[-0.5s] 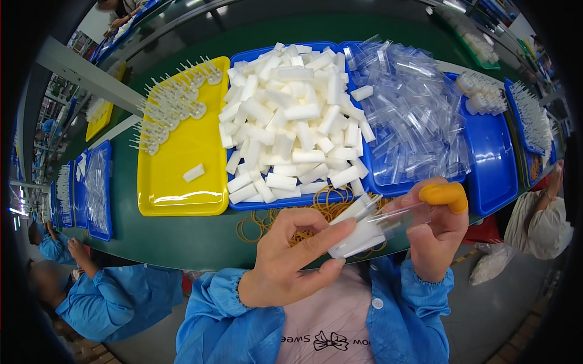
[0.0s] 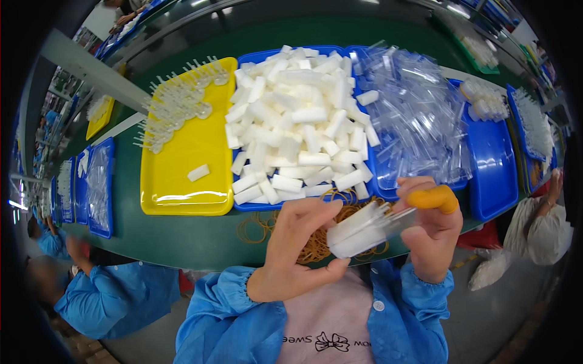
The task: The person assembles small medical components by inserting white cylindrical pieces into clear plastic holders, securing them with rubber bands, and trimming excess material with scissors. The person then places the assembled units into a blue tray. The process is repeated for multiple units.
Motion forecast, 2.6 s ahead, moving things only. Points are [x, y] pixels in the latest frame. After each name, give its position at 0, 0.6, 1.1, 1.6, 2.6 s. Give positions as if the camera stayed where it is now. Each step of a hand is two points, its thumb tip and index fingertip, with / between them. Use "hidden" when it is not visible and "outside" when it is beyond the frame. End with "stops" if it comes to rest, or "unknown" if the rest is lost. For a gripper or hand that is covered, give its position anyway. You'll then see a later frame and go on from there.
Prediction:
bundle of clear tubes with white inserts: [364, 229] [354, 244] [351, 252] [347, 254] [279, 219]
left hand: [344, 259]/[339, 206] [345, 252]/[374, 229] [340, 260]/[370, 238] [332, 255]/[369, 238] [313, 237]/[307, 199]
right hand: [400, 233]/[414, 198] [345, 288]/[359, 210] [341, 288]/[340, 232] [338, 282]/[339, 240] [365, 195]/[368, 187]

